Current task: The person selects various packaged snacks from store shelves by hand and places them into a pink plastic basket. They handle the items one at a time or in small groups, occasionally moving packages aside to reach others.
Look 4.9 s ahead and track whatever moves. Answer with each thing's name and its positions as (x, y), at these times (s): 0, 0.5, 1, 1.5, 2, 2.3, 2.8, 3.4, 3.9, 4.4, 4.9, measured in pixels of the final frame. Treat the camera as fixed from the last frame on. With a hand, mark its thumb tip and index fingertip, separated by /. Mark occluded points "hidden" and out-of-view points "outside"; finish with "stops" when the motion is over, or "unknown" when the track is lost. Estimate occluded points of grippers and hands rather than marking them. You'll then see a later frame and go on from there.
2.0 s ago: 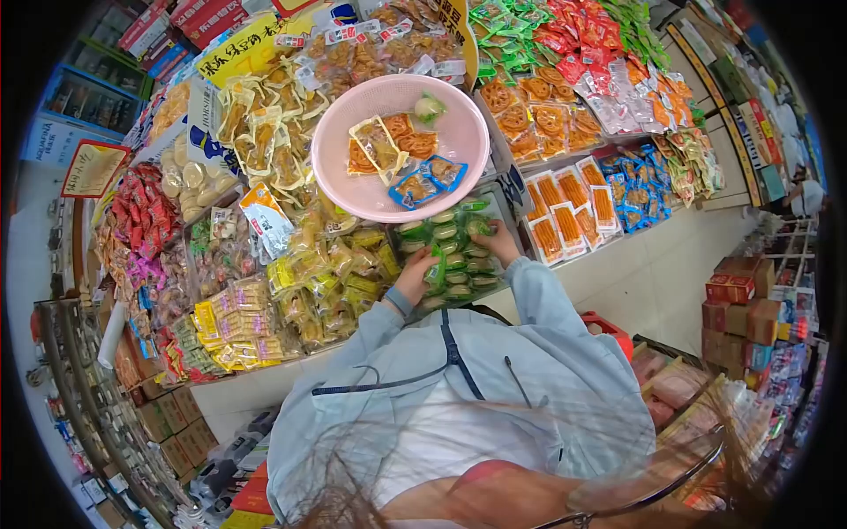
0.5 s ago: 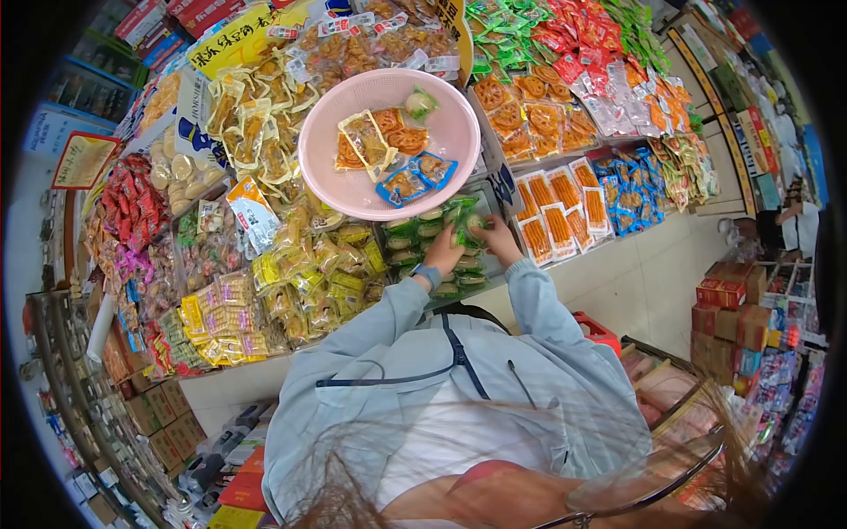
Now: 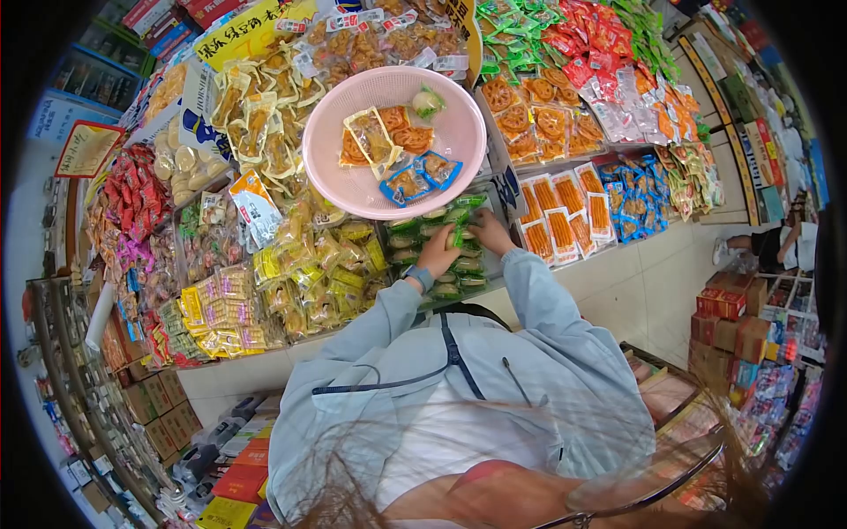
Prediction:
green-wrapped round pastry: (426, 102) (426, 102) (426, 102) (426, 102) (426, 102) (426, 102) (426, 102) (435, 108) (494, 237) (489, 213) (475, 212)
green-wrapped round pastry: (472, 221) (474, 238) (498, 231) (491, 211) (485, 206) (462, 219) stops
green-wrapped round pastry: (457, 231) (467, 246) (466, 233) stops
left hand: (458, 250)/(453, 223) (479, 254)/(466, 223) (463, 235)/(462, 213) (462, 221)/(463, 211) (462, 226)/(463, 210) (433, 245)/(428, 219) (382, 297)/(378, 276) (364, 319)/(360, 300) (371, 289)/(362, 265) (375, 299)/(369, 278) (375, 302)/(370, 281)
right hand: (469, 227)/(473, 214) (487, 255)/(478, 228) (495, 244)/(511, 235) (487, 223)/(500, 212) (493, 218)/(496, 208) (467, 200)/(470, 190) (416, 170)/(419, 149) (443, 113)/(435, 93) (492, 249)/(498, 225) (495, 246)/(493, 232) (481, 227)/(480, 219)

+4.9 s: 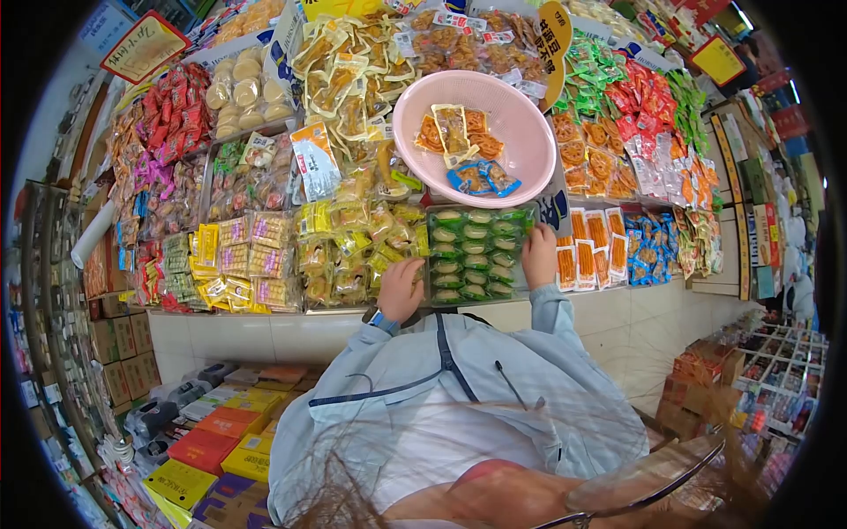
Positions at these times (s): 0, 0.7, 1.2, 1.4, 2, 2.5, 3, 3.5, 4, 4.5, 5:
pink plastic basket: (474, 139) (477, 138) (481, 141) (480, 142) (494, 181) (483, 176) (483, 174) (483, 172) (483, 172) (478, 170) (477, 178)
green-wrapped round pastry: (528, 222) (538, 225) (545, 227) (545, 227) hidden hidden hidden hidden hidden hidden hidden
blue snack packet: (499, 181) (499, 173) (651, 239) (642, 230) hidden hidden hidden hidden hidden hidden hidden
blue snack packet: (468, 179) (468, 179) (468, 179) (468, 179) (470, 221) (639, 227) hidden hidden hidden hidden hidden
cream-edged clear snack packet: (453, 134) (453, 134) (453, 134) (453, 134) (453, 134) (453, 134) (468, 172) (476, 161) (340, 69) (368, 86) (368, 86)
orange lotus root packet: (474, 123) (474, 123) (474, 123) (474, 123) (474, 123) (474, 123) (474, 123) (474, 123) (474, 123) (474, 123) (489, 164)
left hand: (419, 283)/(421, 261) (447, 186)/(432, 180) (452, 187)/(455, 186) (451, 193)/(455, 188) (463, 253)/(460, 233) (448, 232)/(445, 223) (468, 212)/(463, 195) (465, 176)/(465, 169) (334, 72)/(329, 77) (410, 107)/(403, 89) (480, 173)/(489, 149)
right hand: (530, 237)/(531, 229) (525, 174)/(525, 172) (650, 249)/(651, 244) (639, 233)/(641, 225) (500, 222)/(499, 211) (646, 208)/(648, 202) (614, 192)/(621, 180) (556, 194)/(547, 172) (556, 196)/(548, 176) (553, 194)/(543, 171) (548, 207)/(544, 177)

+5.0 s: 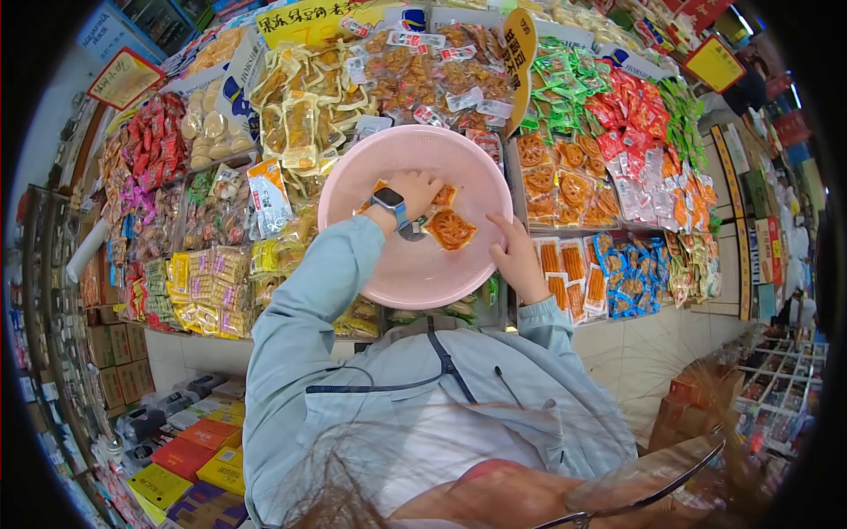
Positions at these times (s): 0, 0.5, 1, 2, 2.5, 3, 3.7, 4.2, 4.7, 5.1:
pink plastic basket: (416, 217) (418, 215) (416, 215) (424, 216) (423, 213) (426, 229) (434, 273) (291, 315) (181, 372) (173, 369)
orange lotus root packet: (442, 196) (473, 215) (565, 159) (567, 160) hidden hidden hidden hidden hidden hidden
orange lotus root packet: (450, 230) (450, 230) (450, 230) (445, 233) (558, 158) hidden hidden hidden hidden hidden
orange lotus root packet: (377, 193) (377, 193) (377, 193) (377, 193) (377, 193) (393, 222) (551, 165) hidden hidden hidden
left hand: (430, 208)/(440, 181) (462, 232)/(466, 204) (367, 233)/(354, 204) (358, 226)/(345, 213) (349, 215)/(342, 210) (351, 237)/(346, 227) (369, 292)/(365, 273) (260, 377)/(252, 351) (194, 424)/(187, 412) (182, 413)/(177, 400)
right hand: (497, 246)/(494, 213) (494, 225)/(490, 202) (546, 185)/(560, 171) (449, 248)/(437, 214) (551, 162)/(570, 142) (417, 237)/(388, 211) (543, 171)/(566, 151) (429, 167)/(443, 134) (220, 288)/(204, 270) (208, 269)/(198, 254)

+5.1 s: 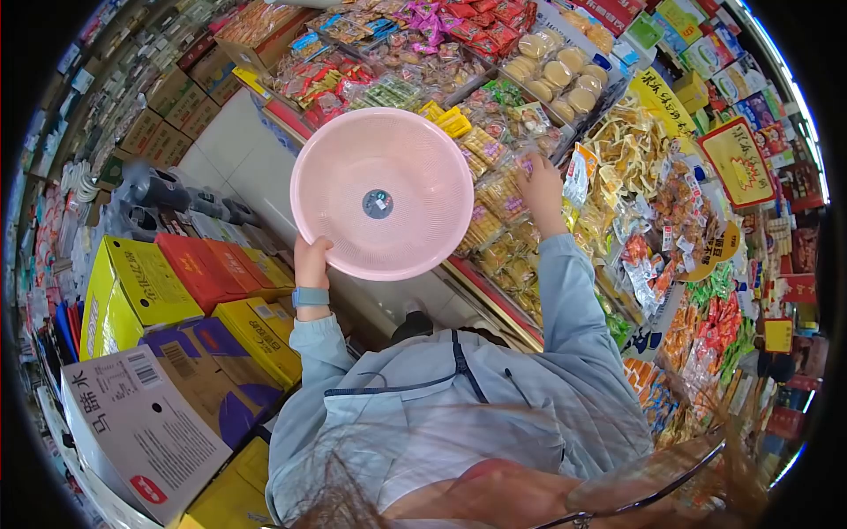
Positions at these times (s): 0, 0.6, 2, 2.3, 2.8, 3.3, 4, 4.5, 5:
pink plastic basket: (381, 193) (382, 193) (389, 91) (387, 89) (362, 75) (363, 77) (344, 81) (342, 83) (338, 87)
purple-label wafer roll packet: (524, 168) (433, 200) (433, 200) (433, 200) (433, 200) (433, 200) (433, 200) (433, 200) hidden
purple-label wafer roll packet: hidden hidden (403, 145) (509, 110) stops
yellow snack packet: hidden hidden hidden hidden (450, 137) (387, 80) (496, 88) stops
yellow snack packet: hidden hidden hidden hidden hidden (427, 89) (441, 132) (433, 66) (536, 107)
left hand: (327, 242)/(323, 220) (330, 235)/(327, 219) (330, 116)/(332, 109) (322, 110)/(328, 102) (309, 105)/(312, 101) (310, 112)/(313, 104) (288, 111)/(290, 103) (291, 119)/(292, 110) (288, 122)/(290, 113)
right hand: (523, 170)/(530, 152) (427, 188)/(423, 163) (397, 134)/(400, 116) (433, 94)/(441, 78) (432, 139)/(450, 112) (381, 85)/(378, 63) (431, 133)/(446, 110) (412, 56)/(412, 38) (409, 74)/(410, 64)

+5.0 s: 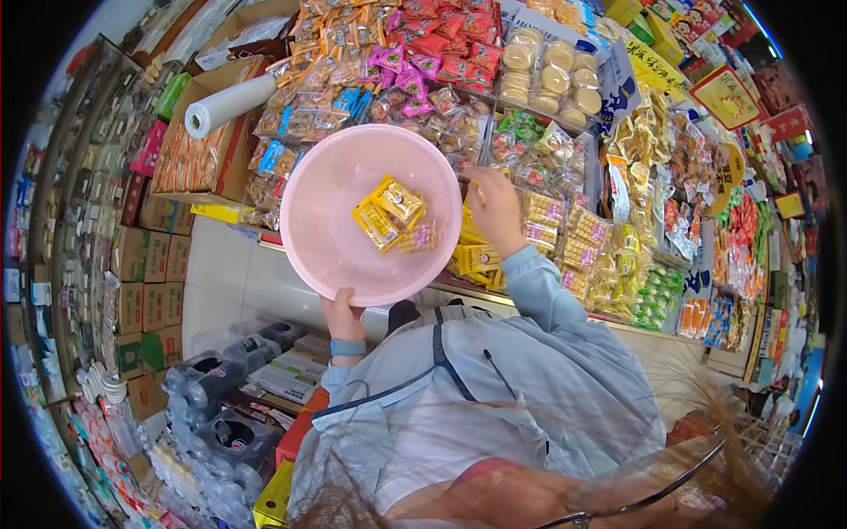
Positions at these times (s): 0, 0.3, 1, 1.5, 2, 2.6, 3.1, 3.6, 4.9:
pink plastic basket: (371, 216) (390, 178) (544, 124) stops
green wafer roll packet: hidden hidden (425, 209) (425, 209) (437, 212) (546, 130) (547, 137) stops
green wafer roll packet: hidden hidden (427, 181) (427, 181) (427, 181) (427, 181) (436, 185) (486, 178) (534, 130)
left hand: (347, 289)/(333, 269) (360, 256)/(346, 233) (418, 212)/(395, 186) (420, 214)/(412, 197) (427, 226)/(426, 195) (429, 217)/(412, 183) (418, 185)/(429, 164) (460, 205)/(455, 170) (432, 211)/(431, 178)
right hand: (472, 187)/(468, 176) (540, 213)/(539, 207) (572, 175)/(564, 175) (534, 214)/(547, 189) (528, 216)/(525, 201) (554, 150)/(560, 123) (531, 203)/(528, 186) (515, 192)/(508, 174) (544, 150)/(544, 138)

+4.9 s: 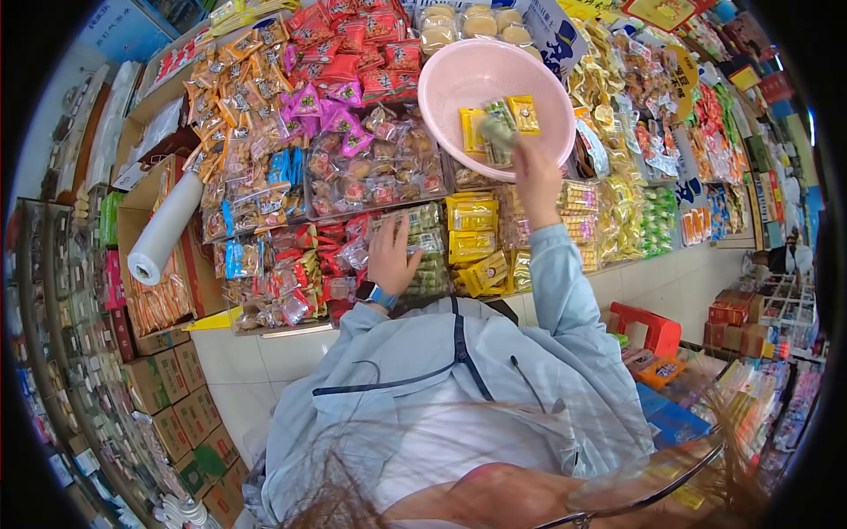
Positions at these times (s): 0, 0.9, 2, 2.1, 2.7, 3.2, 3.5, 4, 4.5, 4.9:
clear packet of brown snack: (360, 226) (367, 210) (375, 191) (389, 190) (360, 192) stops
clear red-edged snack packet: (355, 253) hidden hidden hidden (350, 246) (354, 255) (354, 255) (364, 251) (519, 130) (491, 152)
left hand: (420, 252)/(404, 218) (376, 214)/(362, 196) (388, 194)/(368, 191) (389, 191)/(377, 184) (349, 250)/(342, 239) (352, 275)/(334, 255) (361, 265)/(338, 243) (371, 257)/(357, 247) (352, 271)/(335, 249) (357, 272)/(350, 260)
right hand: (516, 150)/(513, 138) (421, 244)/(409, 224) (476, 168)/(473, 149) (420, 200)/(406, 180) (508, 151)/(511, 131) (504, 155)/(506, 143) (443, 204)/(433, 190) (396, 255)/(381, 237) (516, 143)/(522, 125) (513, 155)/(511, 138)

